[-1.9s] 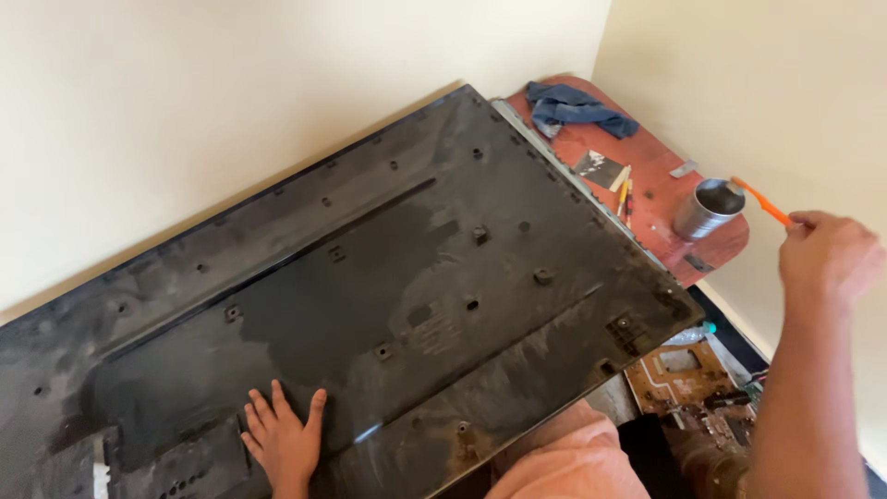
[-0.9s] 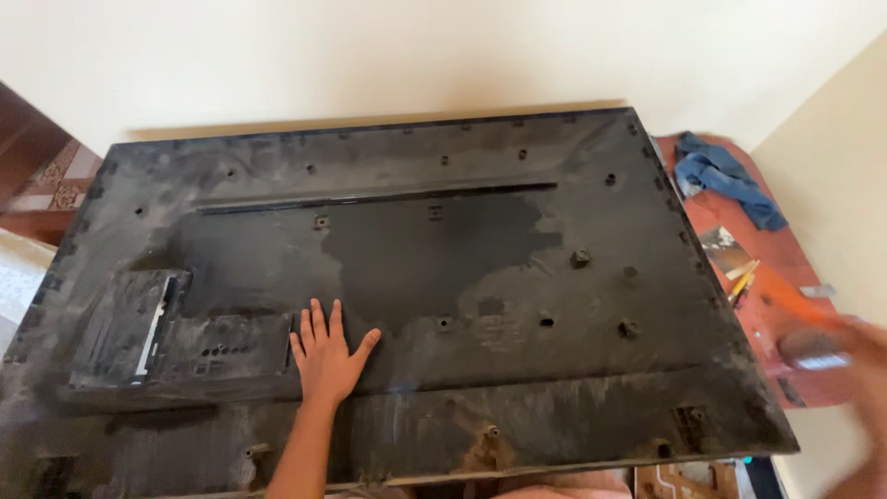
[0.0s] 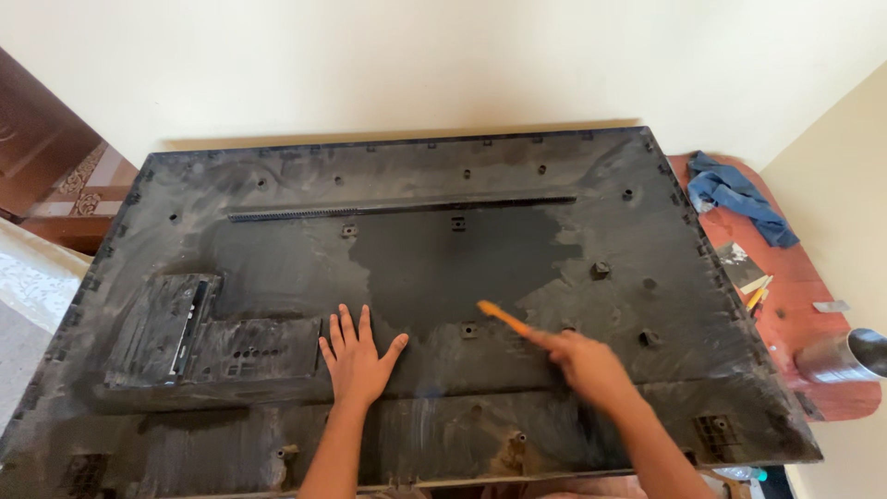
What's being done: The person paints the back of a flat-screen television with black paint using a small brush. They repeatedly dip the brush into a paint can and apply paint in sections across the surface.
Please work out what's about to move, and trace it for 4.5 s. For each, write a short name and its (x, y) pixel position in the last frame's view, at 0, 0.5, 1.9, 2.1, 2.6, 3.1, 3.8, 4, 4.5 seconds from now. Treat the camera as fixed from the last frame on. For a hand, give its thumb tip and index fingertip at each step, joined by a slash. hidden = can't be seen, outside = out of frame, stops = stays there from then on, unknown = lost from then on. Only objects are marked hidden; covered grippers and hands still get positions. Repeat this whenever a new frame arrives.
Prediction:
orange toothbrush: (516, 326) (550, 315) (506, 186) (496, 168) (473, 175) (465, 165) (518, 209) (504, 210) (484, 207)
right hand: (564, 359)/(537, 329) (583, 350)/(560, 321) (525, 221)/(511, 197) (513, 197)/(501, 172) (492, 206)/(477, 176) (472, 201)/(466, 170) (530, 241)/(520, 210) (523, 244)/(513, 213) (505, 239)/(489, 210)

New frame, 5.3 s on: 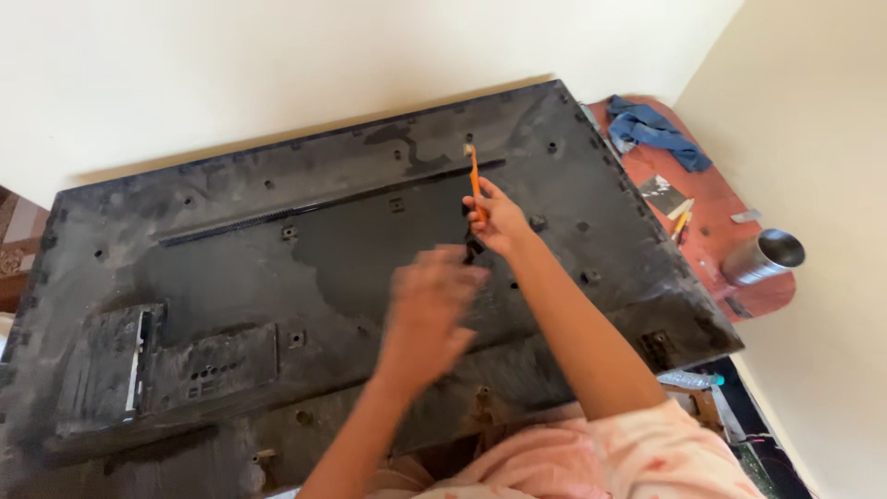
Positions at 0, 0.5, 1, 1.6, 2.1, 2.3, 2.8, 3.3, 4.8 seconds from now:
orange toothbrush: (475, 183) (488, 159) (572, 122) (470, 154) (534, 123) (528, 131) (455, 163) (485, 165) (467, 142)
left hand: (462, 336)/(468, 281) (713, 474)/(742, 463) (608, 379)/(611, 382) (706, 402)/(677, 392) (665, 380)/(662, 377) (649, 380)/(652, 374) (568, 365)/(587, 350) (350, 293)/(326, 271) (350, 293)/(320, 272)
right hand: (477, 196)/(478, 178) (491, 171)/(494, 153) (566, 125)/(569, 114) (494, 181)/(480, 160) (530, 131)/(535, 117) (527, 144)/(531, 126) (476, 186)/(466, 168) (497, 190)/(487, 171) (474, 171)/(470, 147)

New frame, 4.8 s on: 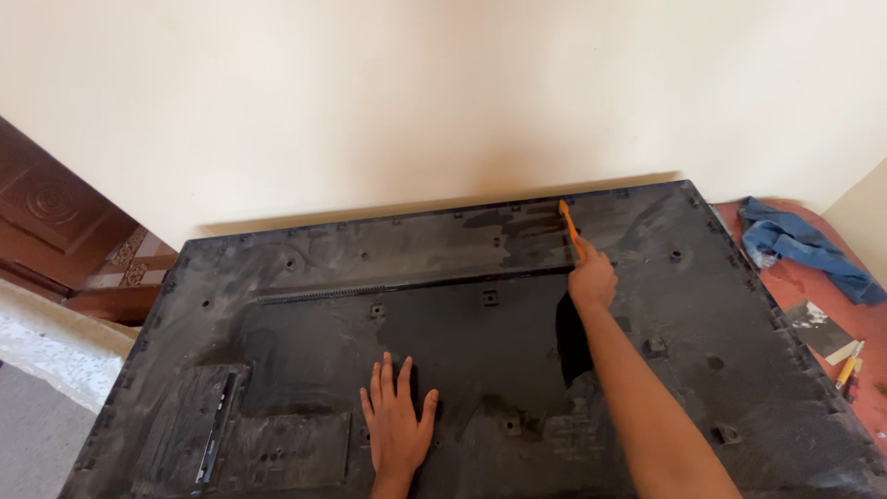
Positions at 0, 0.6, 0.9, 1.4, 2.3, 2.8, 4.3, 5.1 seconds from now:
orange toothbrush: (572, 231) (544, 240) (570, 240) (524, 231) (503, 243) (513, 244) (538, 252) (543, 261)
right hand: (578, 263)/(575, 237) (560, 272)/(552, 247) (573, 271)/(567, 246) (558, 238)/(540, 228) (527, 254)/(515, 240) (539, 254)/(527, 238) (566, 264)/(553, 250) (570, 273)/(557, 258)

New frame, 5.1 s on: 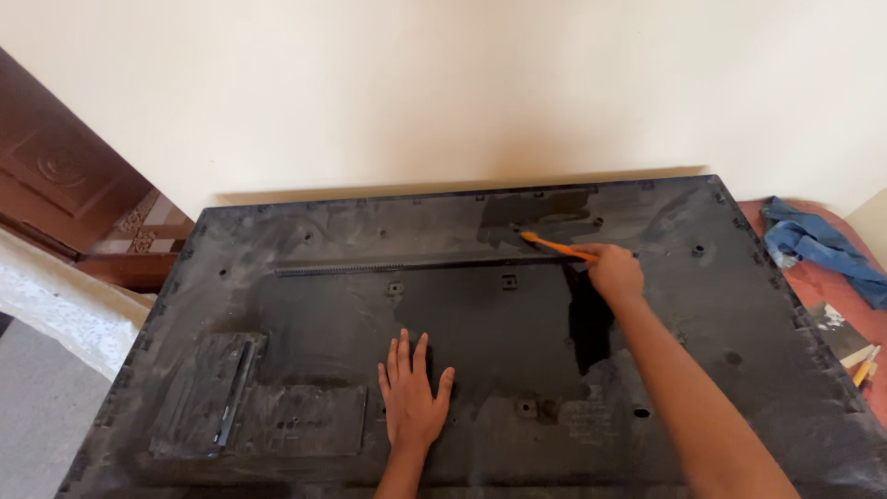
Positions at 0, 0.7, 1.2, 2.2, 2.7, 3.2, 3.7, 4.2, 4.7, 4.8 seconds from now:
orange toothbrush: (561, 248) (557, 253) (523, 253) (628, 251) (652, 259) (575, 255) (568, 252) (571, 233) (576, 229) (608, 224)
right hand: (588, 262)/(576, 246) (584, 262)/(571, 250) (553, 266)/(541, 252) (651, 280)/(645, 264) (676, 283)/(660, 261) (610, 277)/(604, 270) (600, 276)/(586, 255) (599, 262)/(585, 243) (610, 255)/(595, 233) (631, 254)/(617, 231)

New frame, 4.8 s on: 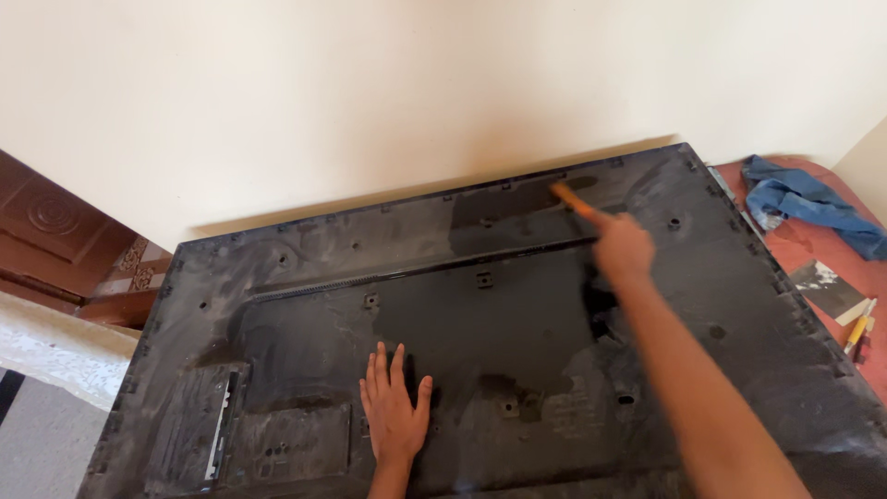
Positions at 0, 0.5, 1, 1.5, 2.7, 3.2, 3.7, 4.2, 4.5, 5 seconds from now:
orange toothbrush: (582, 208) (614, 195) (593, 200) (629, 210) (570, 214) (574, 220) (574, 220) (604, 230) (590, 219) (630, 212)
right hand: (609, 235)/(593, 213) (633, 224)/(626, 203) (616, 229)/(609, 205) (641, 241)/(634, 217) (591, 245)/(578, 219) (598, 247)/(585, 222) (594, 250)/(587, 224) (622, 253)/(614, 233) (604, 243)/(599, 226) (648, 235)/(645, 230)

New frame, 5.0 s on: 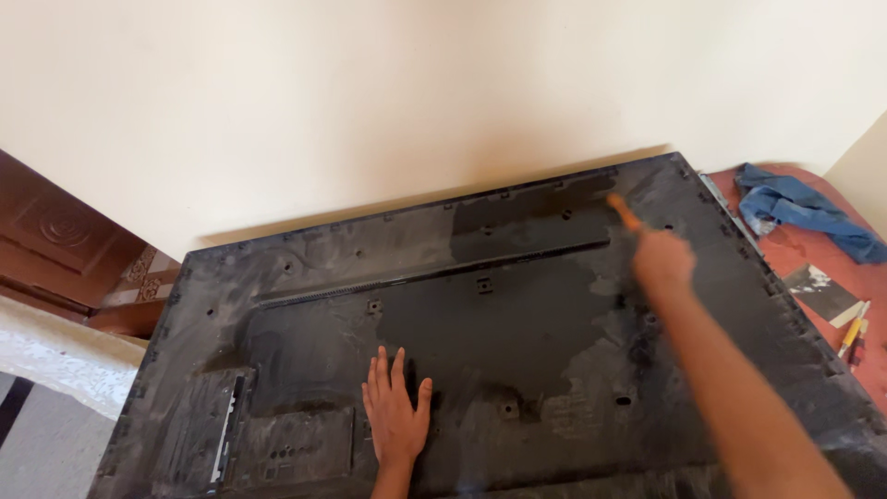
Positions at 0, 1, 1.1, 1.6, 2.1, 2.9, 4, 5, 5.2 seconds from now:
orange toothbrush: (628, 219) (621, 203) (646, 196) (680, 194) (676, 199) (670, 217) (685, 200) (626, 241) (671, 229)
right hand: (647, 242)/(643, 237) (645, 234)/(637, 210) (664, 234)/(656, 208) (687, 225)/(680, 205) (678, 229)/(677, 215) (688, 243)/(678, 231) (697, 223)/(696, 219) (652, 272)/(642, 251) (687, 246)/(685, 243)

